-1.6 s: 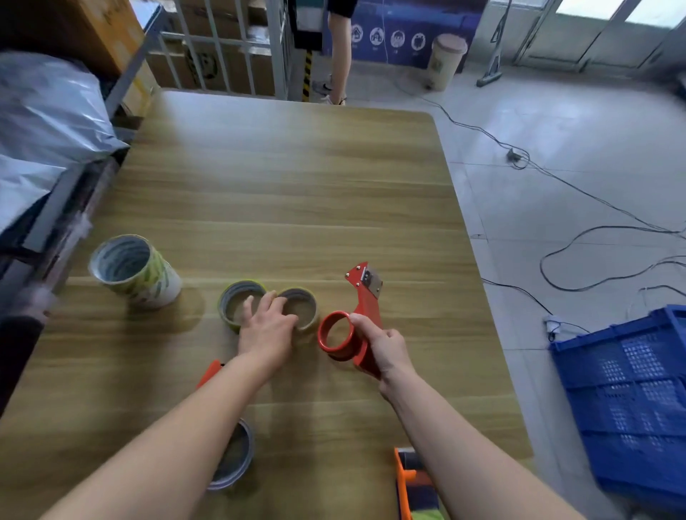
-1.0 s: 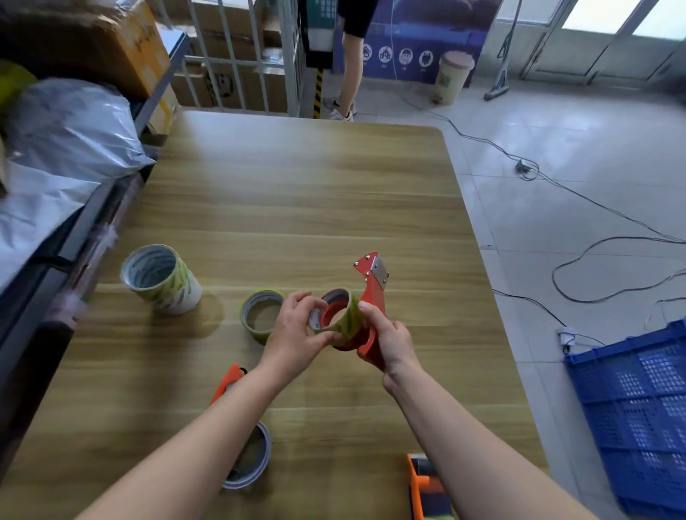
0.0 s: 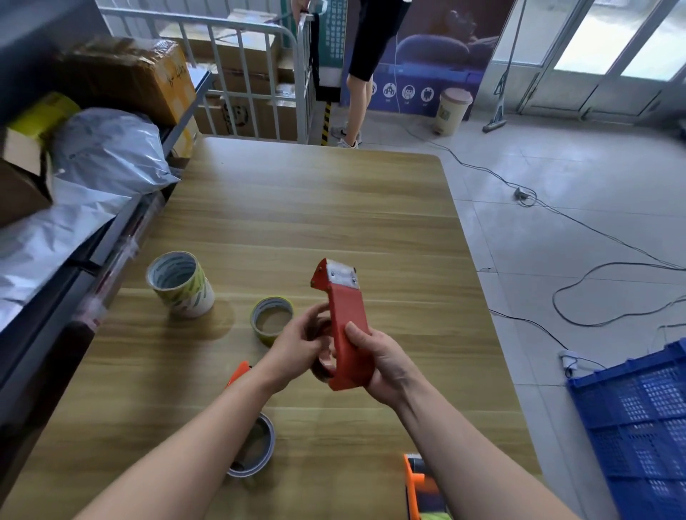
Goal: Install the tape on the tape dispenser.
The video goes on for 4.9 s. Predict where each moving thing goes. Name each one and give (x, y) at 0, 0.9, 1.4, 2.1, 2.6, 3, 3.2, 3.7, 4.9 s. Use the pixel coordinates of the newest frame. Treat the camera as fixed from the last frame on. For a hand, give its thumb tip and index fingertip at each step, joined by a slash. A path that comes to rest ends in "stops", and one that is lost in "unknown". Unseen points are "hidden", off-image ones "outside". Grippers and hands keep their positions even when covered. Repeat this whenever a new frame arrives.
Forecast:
red metal tape dispenser: (344, 324) (313, 347) (313, 349) (309, 343) (304, 356) (301, 349) (300, 360) (294, 371) (314, 330)
yellow-green tape roll: (325, 345) (327, 314) (326, 321) (318, 316) (312, 325) (308, 319) (303, 322) (293, 329) (316, 305)
left hand: (329, 340)/(339, 308) (323, 333)/(333, 296) (316, 319)/(326, 306) (316, 301)/(325, 300) (307, 298)/(320, 309) (314, 328)/(319, 297) (309, 321)/(318, 298) (303, 295)/(301, 303) (305, 288)/(306, 297)
right hand: (340, 336)/(326, 333) (312, 365)/(311, 336) (309, 375)/(310, 343) (298, 376)/(301, 336) (302, 383)/(304, 348) (296, 374)/(299, 340) (299, 364)/(298, 345) (290, 372)/(288, 350) (289, 363)/(291, 338)

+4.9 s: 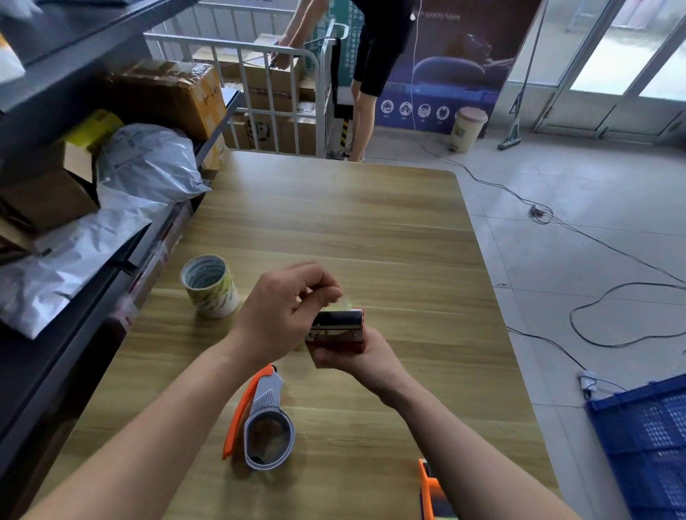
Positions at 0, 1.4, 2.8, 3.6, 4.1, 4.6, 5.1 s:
red metal tape dispenser: (338, 329) (331, 330) (328, 350) (343, 341) (339, 319) (344, 314) (347, 303)
left hand: (336, 286)/(335, 295) (307, 186)/(310, 198) (267, 127)/(273, 145) (318, 287)/(316, 293) (337, 359)/(337, 362) (336, 361)/(336, 358) (340, 361)/(330, 342)
right hand: (313, 360)/(316, 335) (306, 339)/(319, 329) (317, 356)/(317, 355) (333, 329)/(327, 339) (352, 305)/(318, 318) (346, 311)/(326, 315) (338, 314)/(328, 316)

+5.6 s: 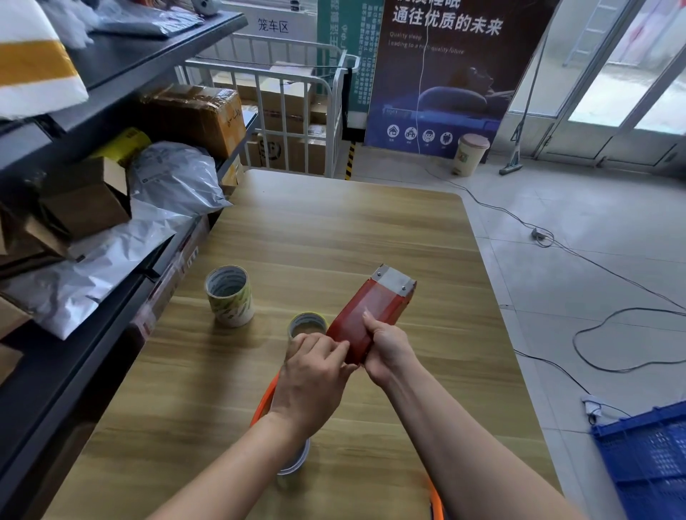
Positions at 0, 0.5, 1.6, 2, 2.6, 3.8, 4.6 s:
red metal tape dispenser: (371, 311) (380, 308) (383, 303) (390, 300) (383, 304) (369, 329) (392, 418)
yellow-green tape roll: hidden hidden hidden hidden hidden (369, 343) (392, 425)
left hand: (353, 360)/(343, 349) (364, 358)/(342, 361) (355, 352)/(340, 333) (366, 342)/(365, 327) (354, 337)/(350, 330) (353, 350)/(357, 356) (375, 446)/(377, 452)
right hand: (359, 315)/(351, 317) (363, 314)/(356, 319) (367, 313)/(366, 308) (367, 315)/(366, 312) (388, 287)/(352, 302) (372, 338)/(379, 341) (418, 394)/(390, 423)

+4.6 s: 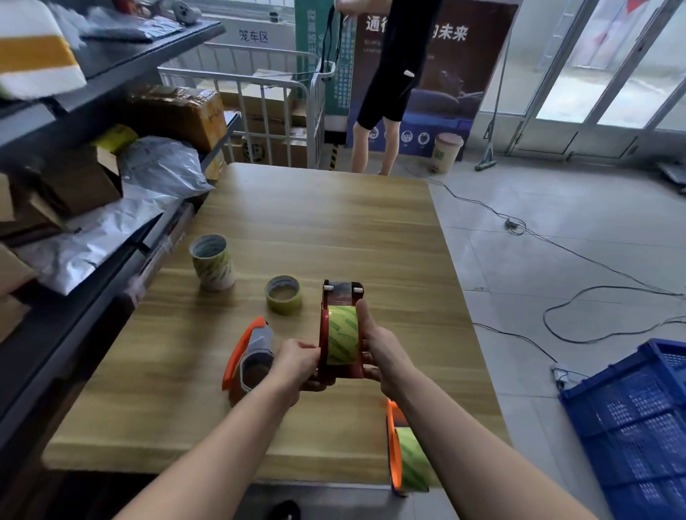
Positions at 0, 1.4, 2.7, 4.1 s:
red metal tape dispenser: (342, 329) (332, 434) (329, 430) (325, 427)
yellow-green tape roll: (342, 335) (325, 438) (322, 437) (321, 444)
left hand: (330, 355)/(332, 362) (301, 462)/(313, 465) (320, 457)/(316, 439) (289, 425)/(282, 408)
right hand: (356, 299)/(341, 334) (331, 440)/(337, 441) (328, 399)/(327, 420) (306, 416)/(318, 380)

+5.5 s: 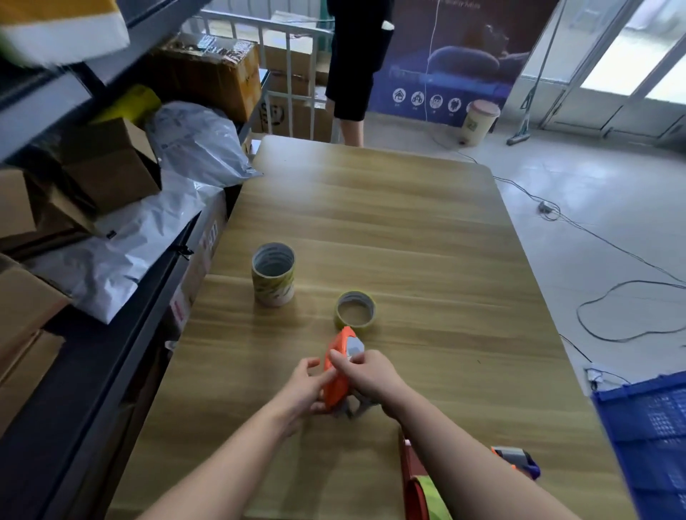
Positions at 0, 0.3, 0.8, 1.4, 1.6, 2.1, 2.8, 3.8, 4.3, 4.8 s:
orange and grey tape dispenser: (344, 371) (367, 326) (393, 299) (390, 287) (392, 274) (391, 270) (400, 251) (377, 244) (388, 247) (396, 252)
yellow-green tape roll: (355, 312) (355, 312) (355, 311) (366, 308) (365, 296) (358, 285) (359, 276) (367, 271) (358, 258) (364, 253)
left hand: (338, 366)/(328, 362) (354, 334)/(359, 332) (349, 311)/(332, 310) (373, 315)/(360, 305) (375, 297)/(362, 291) (372, 277)/(350, 275) (376, 268)/(342, 258) (395, 284)/(365, 235) (372, 298)/(351, 239) (357, 252)/(353, 231)
right hand: (331, 351)/(346, 382) (355, 332)/(366, 338) (385, 301)/(393, 309) (389, 288)/(388, 292) (392, 276)/(388, 281) (397, 288)/(374, 279) (413, 251)/(379, 258) (407, 231)/(359, 248) (364, 274)/(368, 260) (354, 288)/(361, 265)

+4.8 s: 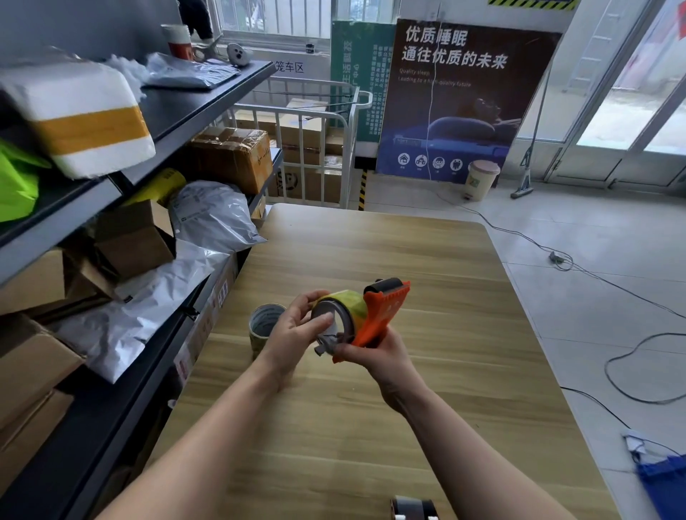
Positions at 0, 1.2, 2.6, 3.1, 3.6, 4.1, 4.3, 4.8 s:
orange and grey tape dispenser: (370, 317) (368, 326) (374, 332) (376, 331) (375, 328) (365, 326) stops
yellow-green tape roll: (340, 318) (342, 332) (344, 335) (354, 333) (354, 332) (340, 333) (337, 331) (336, 324)
left hand: (335, 317)/(333, 297) (350, 306)/(342, 307) (349, 319)/(347, 323) (351, 333)/(364, 319) (356, 328)/(367, 318) (343, 309)/(344, 309) (339, 311)/(340, 309) (342, 310)/(344, 320)
right hand: (332, 351)/(338, 330) (336, 362)/(346, 343) (338, 368)/(342, 347) (340, 372)/(343, 345) (339, 368)/(344, 343) (336, 366)/(343, 339) (328, 364)/(339, 339) (325, 360)/(338, 333)

